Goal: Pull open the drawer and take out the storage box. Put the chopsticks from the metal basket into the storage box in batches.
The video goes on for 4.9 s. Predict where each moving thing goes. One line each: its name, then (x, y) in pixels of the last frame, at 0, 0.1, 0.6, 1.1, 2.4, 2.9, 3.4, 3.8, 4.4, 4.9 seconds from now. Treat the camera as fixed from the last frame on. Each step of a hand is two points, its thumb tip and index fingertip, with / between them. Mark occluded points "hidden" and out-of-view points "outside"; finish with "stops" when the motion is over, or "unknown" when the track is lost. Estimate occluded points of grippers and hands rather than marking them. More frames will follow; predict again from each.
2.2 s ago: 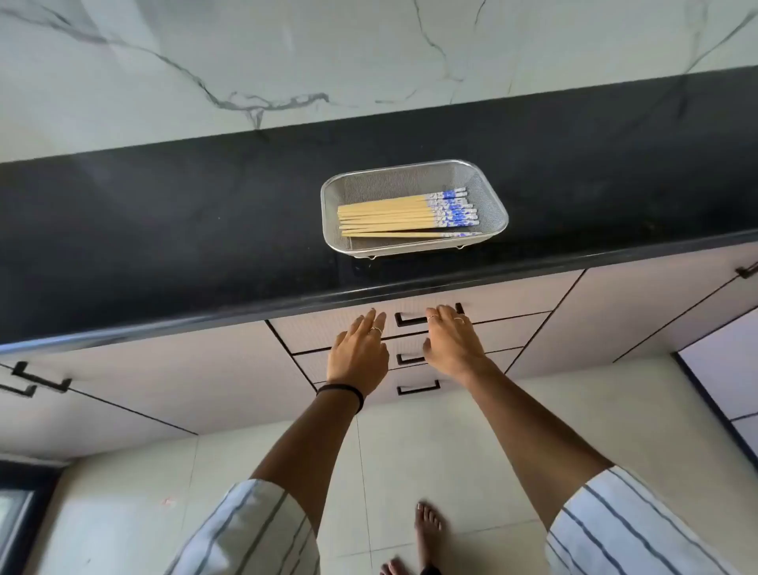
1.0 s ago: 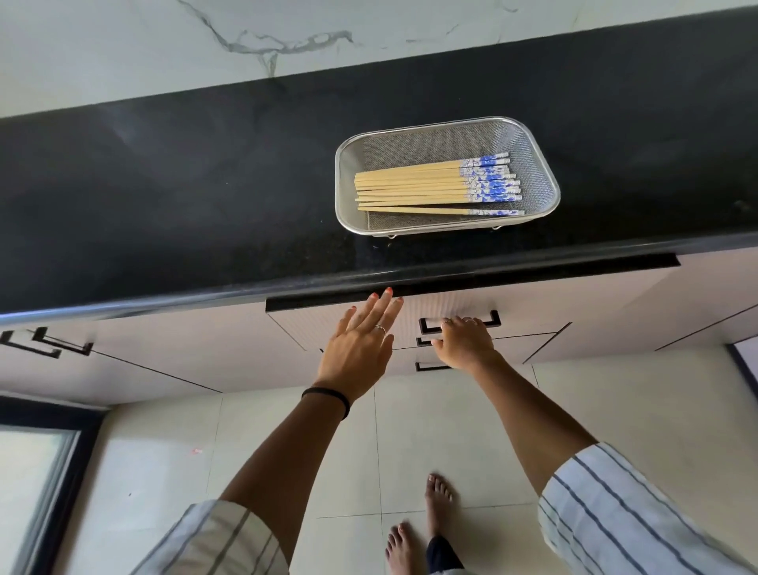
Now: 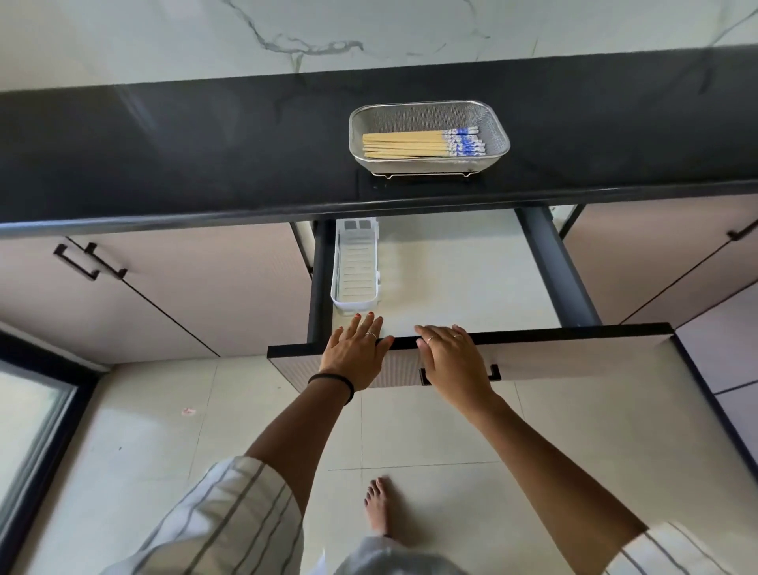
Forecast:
pink-fronted kitchen drawer: (452, 296) (455, 303) (464, 350) (467, 361) (452, 339) stops
white slotted storage box: (356, 261) (356, 261) (356, 261) (356, 261) (353, 317) stops
small bunch of blue-patterned wooden chopsticks: (424, 153) (424, 153) (424, 153) (424, 153) (424, 153) (424, 153) (424, 153) (422, 155) (422, 156) (427, 135)
left hand: (387, 338)/(377, 314) (387, 349)/(376, 325) (395, 425)/(379, 398) (402, 442)/(376, 447) (340, 361)/(335, 317) (353, 315)/(341, 271) (379, 184)/(350, 144) (378, 194)/(347, 144) (376, 200)/(347, 147) (377, 203)/(349, 147)
right hand: (422, 339)/(419, 326) (423, 349)/(418, 337) (430, 421)/(441, 443) (431, 430)/(456, 452) (365, 322)/(368, 295) (373, 281)/(375, 261) (434, 139)/(426, 131) (431, 162)/(430, 149) (433, 168)/(431, 153) (443, 146)/(438, 147)

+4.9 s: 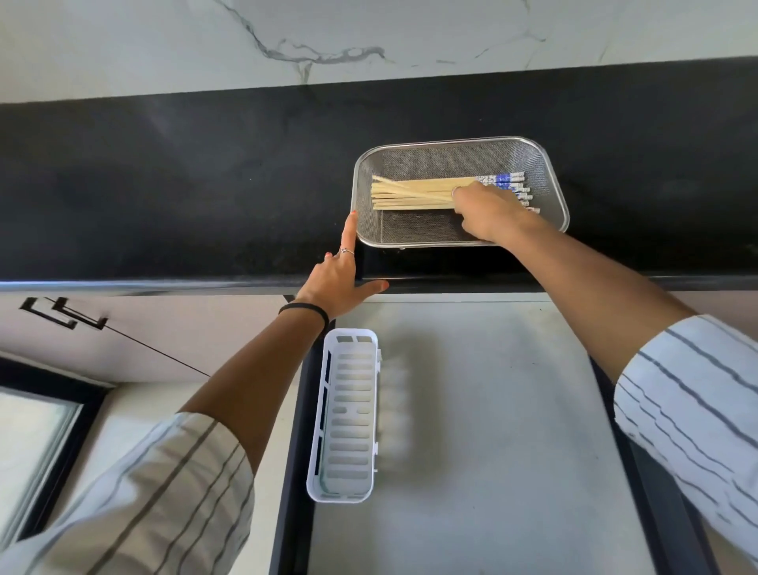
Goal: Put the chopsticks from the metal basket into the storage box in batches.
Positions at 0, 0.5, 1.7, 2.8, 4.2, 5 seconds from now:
small bunch of blue-patterned wooden chopsticks: (452, 197) (433, 123) (348, 418) (337, 416) stops
thick bunch of blue-patterned wooden chopsticks: hidden hidden (432, 207) (432, 207) (432, 207) (449, 204)
left hand: (382, 284)/(348, 212) (374, 291)/(350, 210) (348, 324)/(344, 251) (314, 482)/(318, 382) stops
right hand: (474, 210)/(467, 208) (430, 156)/(420, 157) (343, 423)/(344, 422) (334, 419)/(339, 419) (347, 353)/(341, 351) (444, 221)/(436, 186)

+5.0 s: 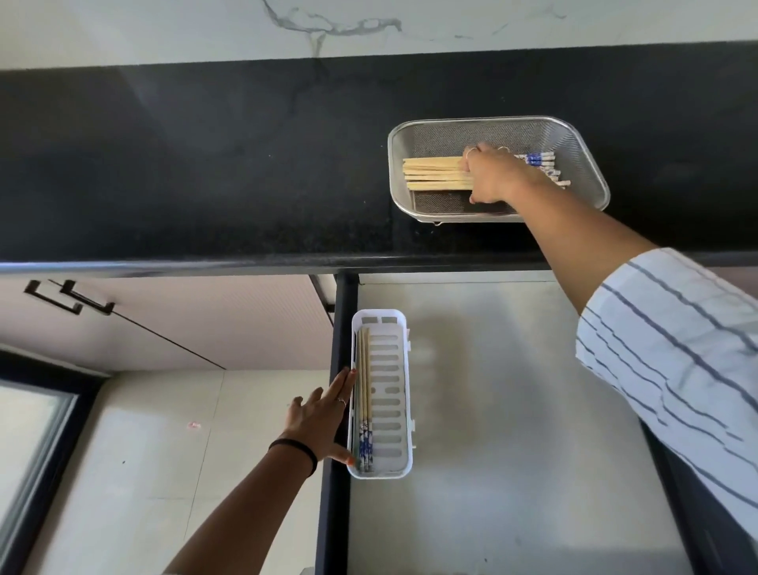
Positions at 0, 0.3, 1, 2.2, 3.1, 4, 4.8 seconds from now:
thick bunch of blue-patterned wooden chopsticks: (483, 181) (485, 187) (482, 117) (389, 394) (374, 399) stops
right hand: (478, 198)/(470, 163) (488, 188)/(474, 174) (481, 128)/(478, 117) (377, 381)/(384, 377) (386, 385)/(383, 382) (382, 427)/(383, 406) (373, 449)/(383, 424)

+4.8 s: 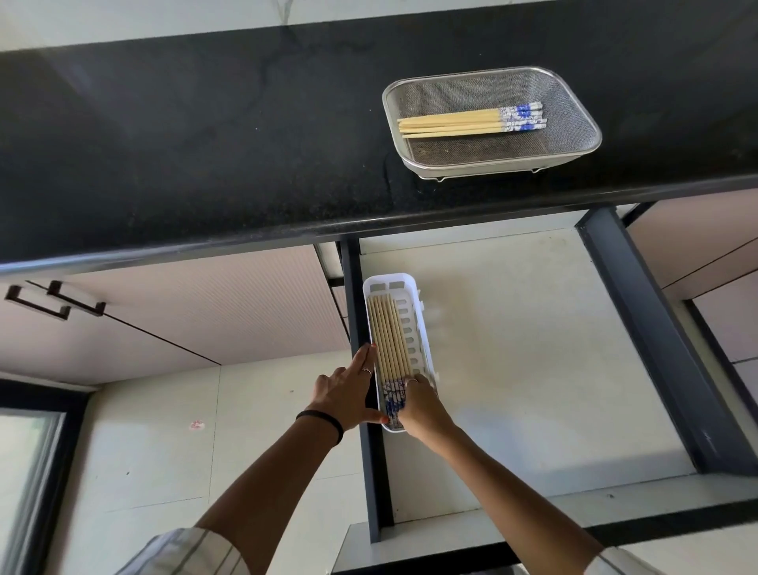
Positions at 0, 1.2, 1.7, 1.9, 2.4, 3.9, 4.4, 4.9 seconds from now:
right hand: (402, 404)/(406, 382) (395, 392)/(401, 366) (387, 403)/(395, 364) (392, 395)/(390, 365) (396, 393)/(397, 368) (395, 380)/(379, 350) (389, 375)/(386, 344) (393, 382)/(390, 357)

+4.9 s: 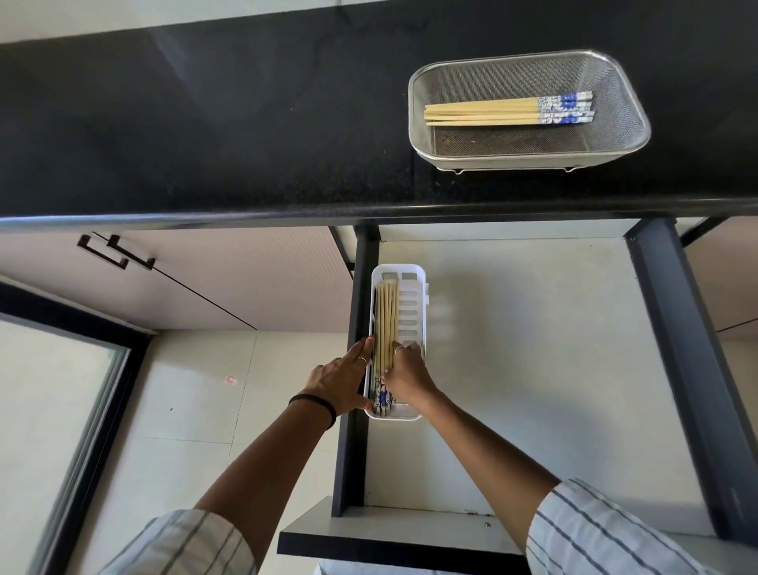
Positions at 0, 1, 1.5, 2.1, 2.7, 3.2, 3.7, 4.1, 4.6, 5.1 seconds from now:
few blue-patterned wooden chopsticks: hidden hidden hidden (509, 120) (506, 118) (507, 120) (512, 121) (502, 82) (390, 253) (399, 338)
right hand: (386, 371)/(390, 347) (396, 362)/(391, 338) (390, 380)/(381, 382) (414, 207)/(402, 210) (490, 136)/(496, 101) (511, 130)/(501, 109) (523, 135)/(515, 129) (507, 94)/(505, 90) (384, 262)/(384, 265) (396, 339)/(408, 322)

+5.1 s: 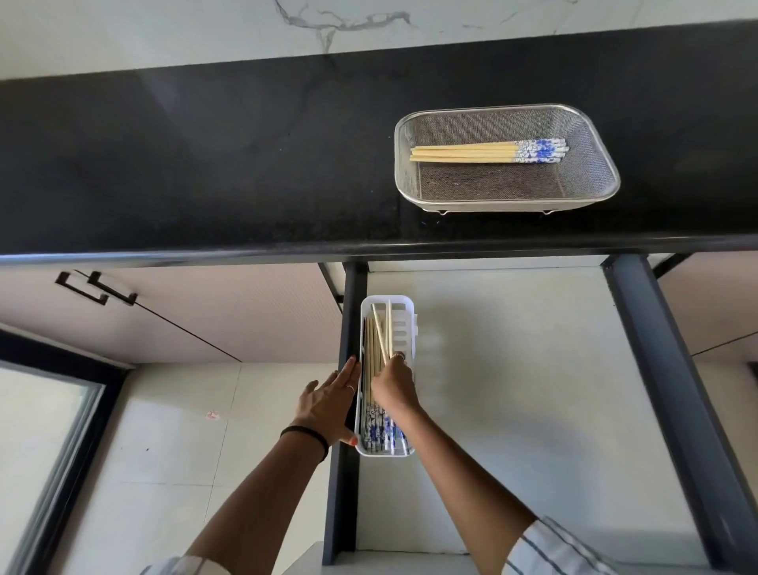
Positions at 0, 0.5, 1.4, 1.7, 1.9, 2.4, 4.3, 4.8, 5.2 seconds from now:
few blue-patterned wooden chopsticks: (390, 373) (387, 379) (383, 380) (382, 378) (380, 378) (376, 377) (376, 382) stops
right hand: (386, 375)/(398, 356) (389, 371)/(395, 355) (377, 395)/(391, 364) (382, 398)/(383, 369) (380, 396)/(380, 358) (380, 399)/(387, 361) (371, 424)/(384, 389) (476, 207)/(453, 187) (510, 172)/(507, 142)

